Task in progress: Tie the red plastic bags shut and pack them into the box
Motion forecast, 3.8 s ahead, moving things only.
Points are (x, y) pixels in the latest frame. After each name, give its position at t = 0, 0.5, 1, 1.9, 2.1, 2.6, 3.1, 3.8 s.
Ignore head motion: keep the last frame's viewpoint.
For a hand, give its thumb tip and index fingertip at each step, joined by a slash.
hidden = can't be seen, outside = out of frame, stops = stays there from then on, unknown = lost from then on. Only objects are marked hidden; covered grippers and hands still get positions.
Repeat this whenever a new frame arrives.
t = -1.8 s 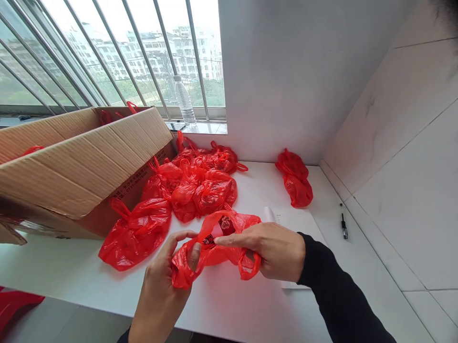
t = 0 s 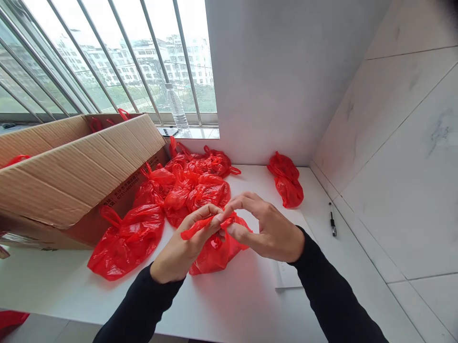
red plastic bag: (217, 248) (227, 251) (228, 253) (221, 255) (224, 253) (218, 257) (222, 260) (227, 264)
left hand: (225, 219)/(225, 223) (208, 227)/(223, 212) (211, 232)/(224, 213) (206, 237)/(206, 222) (210, 238)/(212, 215) (184, 268)/(189, 241) (201, 259)/(209, 235) (212, 256)/(214, 246)
right hand: (232, 229)/(224, 218) (223, 221)/(212, 212) (226, 211)/(227, 211) (223, 218)/(217, 213) (221, 216)/(217, 217) (227, 208)/(229, 213) (231, 202)/(232, 205) (232, 202)/(229, 203)

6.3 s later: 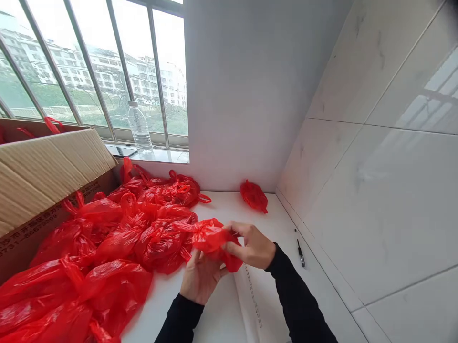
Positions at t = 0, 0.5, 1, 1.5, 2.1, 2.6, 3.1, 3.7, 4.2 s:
red plastic bag: (215, 242) (218, 266) (215, 269) (211, 268) (210, 287) (215, 279) (206, 305) (198, 337) (197, 337)
left hand: (208, 243)/(221, 235) (215, 254)/(222, 244) (213, 253)/(216, 255) (207, 275)/(198, 249) (196, 278)/(188, 262) (192, 275)/(184, 262) (159, 332)/(147, 323) (160, 334)/(154, 325) (159, 319)/(154, 303)
right hand: (225, 245)/(220, 242) (224, 249)/(214, 230) (235, 237)/(226, 223) (224, 249)/(225, 249) (218, 269)/(214, 245) (223, 247)/(229, 248) (237, 276)/(255, 278) (230, 303)/(255, 292) (241, 312)/(247, 302)

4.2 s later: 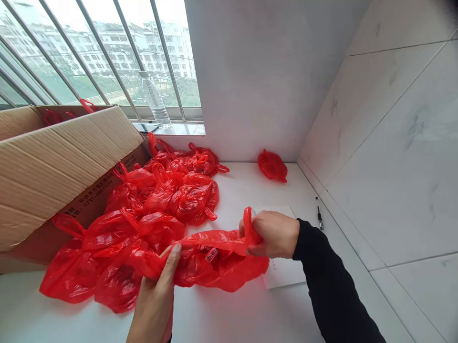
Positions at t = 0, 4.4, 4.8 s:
red plastic bag: (213, 261) (222, 247) (215, 274)
left hand: (184, 247)/(180, 238) (243, 252)/(239, 245) (202, 232)/(217, 226)
right hand: (250, 250)/(256, 245) (224, 247)/(218, 236) (231, 227)/(228, 229)

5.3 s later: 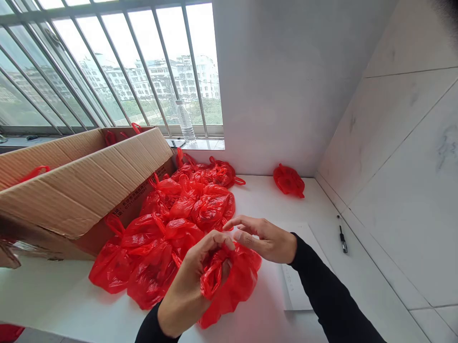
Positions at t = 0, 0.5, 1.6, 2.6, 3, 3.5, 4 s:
red plastic bag: (233, 276) (235, 280) (236, 281) (230, 281) (219, 268) (215, 247) (213, 244)
left hand: (238, 269)/(234, 258) (214, 248)/(218, 233) (212, 260)/(213, 231) (202, 299)/(201, 269) (207, 256)/(203, 241) (213, 249)/(214, 228) (214, 246)/(212, 229)
right hand: (235, 236)/(224, 232) (229, 248)/(232, 250) (228, 229)/(226, 227) (240, 221)/(239, 223) (246, 213)/(242, 209) (247, 212)/(243, 208) (245, 216)/(241, 212)

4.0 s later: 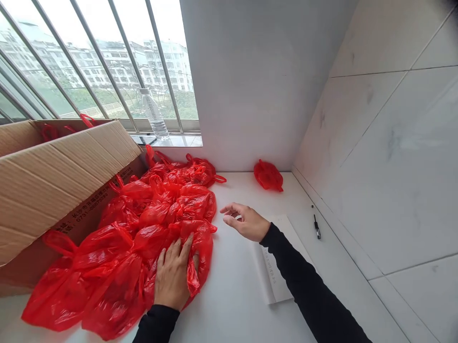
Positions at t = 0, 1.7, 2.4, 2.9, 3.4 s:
red plastic bag: (125, 286) (125, 286) (149, 268) (130, 200) (166, 166)
red plastic bag: (192, 252) (184, 165) (190, 168) stops
left hand: (193, 255)/(190, 236) (183, 152)/(169, 139) (140, 270)/(136, 260) (112, 185)/(109, 182) (118, 215)/(108, 207)
right hand: (224, 219)/(220, 215) (227, 217)/(223, 215) (224, 227)/(220, 225) stops

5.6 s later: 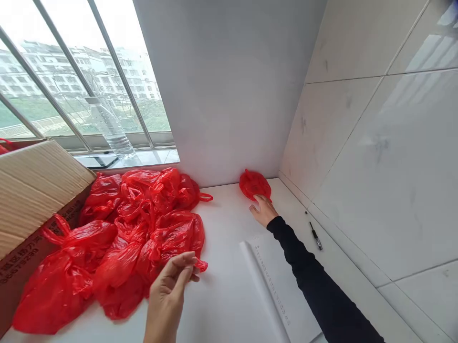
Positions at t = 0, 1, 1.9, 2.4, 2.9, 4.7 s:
red plastic bag: (255, 186) (219, 276) (222, 302) (227, 291) (227, 290) (230, 284)
left hand: (192, 265)/(190, 256) (200, 280)/(210, 263) unknown
right hand: (251, 205)/(251, 196) (247, 254)/(242, 240) (238, 284)/(234, 253) (243, 269)/(243, 268) (241, 272)/(240, 258) (248, 265)/(245, 261)

